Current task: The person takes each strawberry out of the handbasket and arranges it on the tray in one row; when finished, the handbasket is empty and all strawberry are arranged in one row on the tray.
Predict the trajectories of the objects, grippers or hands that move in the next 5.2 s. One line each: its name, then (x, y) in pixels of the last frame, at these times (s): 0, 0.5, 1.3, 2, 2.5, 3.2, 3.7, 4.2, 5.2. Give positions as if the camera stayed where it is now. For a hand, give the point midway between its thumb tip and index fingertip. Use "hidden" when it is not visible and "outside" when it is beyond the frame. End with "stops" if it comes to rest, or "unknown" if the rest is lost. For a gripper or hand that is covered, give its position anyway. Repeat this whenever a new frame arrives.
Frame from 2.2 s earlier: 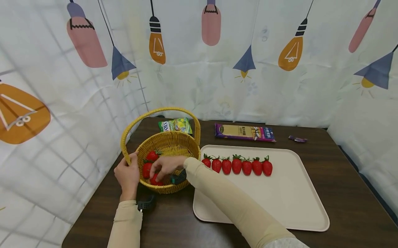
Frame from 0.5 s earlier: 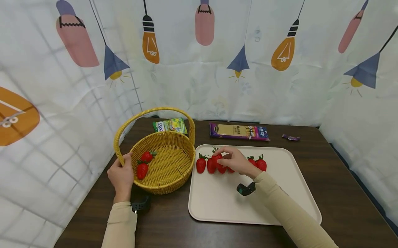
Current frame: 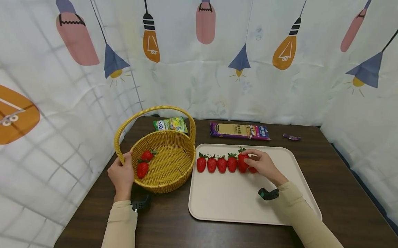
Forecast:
red strawberry: (243, 158) (260, 159) (274, 161) (273, 166) stops
right hand: (237, 158) (256, 156) (272, 158) (269, 162) (269, 162) (270, 155) (240, 150) (195, 147) (152, 148)

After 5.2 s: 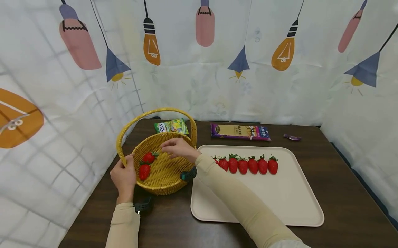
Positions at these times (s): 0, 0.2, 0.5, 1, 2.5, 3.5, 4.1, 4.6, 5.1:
red strawberry: (144, 172) (144, 172) (144, 172) (144, 172) (148, 181) (158, 164) (181, 157) (206, 161) (238, 155)
right hand: (153, 150) (151, 150) (145, 153) (143, 157) (137, 184) (147, 164) (171, 156) (198, 157) (232, 153)

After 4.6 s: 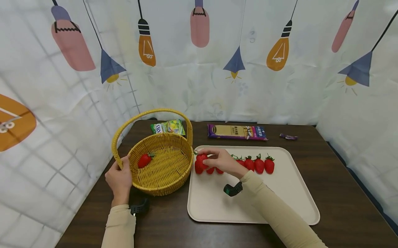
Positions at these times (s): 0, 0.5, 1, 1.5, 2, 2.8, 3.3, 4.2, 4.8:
red strawberry: (202, 161) (234, 156) (264, 153) (278, 158) (283, 162) (279, 165) stops
right hand: (194, 158) (228, 153) (260, 150) (275, 154) (280, 159) (276, 163) (274, 163) (272, 151) (200, 148)

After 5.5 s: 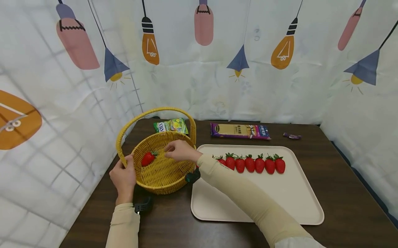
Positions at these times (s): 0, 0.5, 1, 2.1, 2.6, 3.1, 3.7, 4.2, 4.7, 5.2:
red strawberry: (148, 159) (148, 159) (148, 159) (144, 174) (149, 182) (152, 180) (164, 164) (188, 159) (213, 162) (241, 160)
right hand: (157, 154) (145, 155) (143, 158) (133, 171) (138, 183) (140, 184) (152, 166) (179, 158) (207, 160) (235, 158)

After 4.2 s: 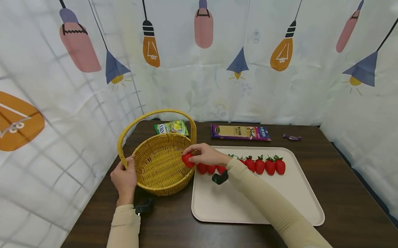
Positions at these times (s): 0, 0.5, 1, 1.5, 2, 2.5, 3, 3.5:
red strawberry: (188, 160) (214, 163) (241, 161) (267, 157) (287, 156) (295, 160) (292, 163) (291, 167)
right hand: (179, 159) (207, 161) (235, 159) (263, 156) (284, 154) (294, 157) (290, 160) (288, 164)

